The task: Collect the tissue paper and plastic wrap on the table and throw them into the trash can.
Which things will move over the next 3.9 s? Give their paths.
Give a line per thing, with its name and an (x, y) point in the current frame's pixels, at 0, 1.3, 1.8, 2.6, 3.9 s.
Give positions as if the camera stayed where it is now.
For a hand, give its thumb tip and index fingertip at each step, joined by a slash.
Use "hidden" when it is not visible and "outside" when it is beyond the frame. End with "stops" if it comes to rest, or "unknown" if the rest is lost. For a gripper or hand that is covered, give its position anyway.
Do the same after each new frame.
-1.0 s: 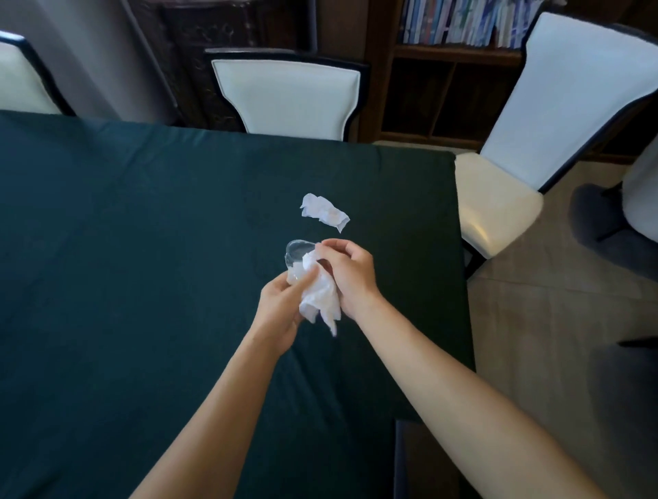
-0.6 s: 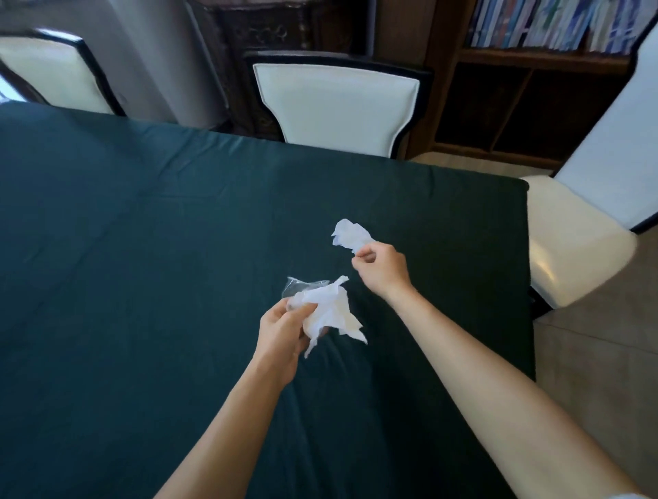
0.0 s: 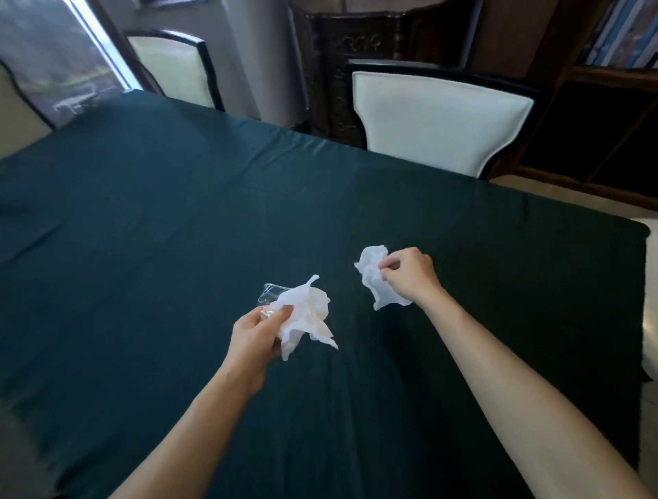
white tissue and clear plastic wrap bunch: (301, 311) outside outside outside outside
small crumpled white tissue: (380, 278) outside hidden hidden hidden
left hand: (289, 311)/(294, 319) outside outside outside outside
right hand: (395, 272)/(383, 281) outside outside outside outside

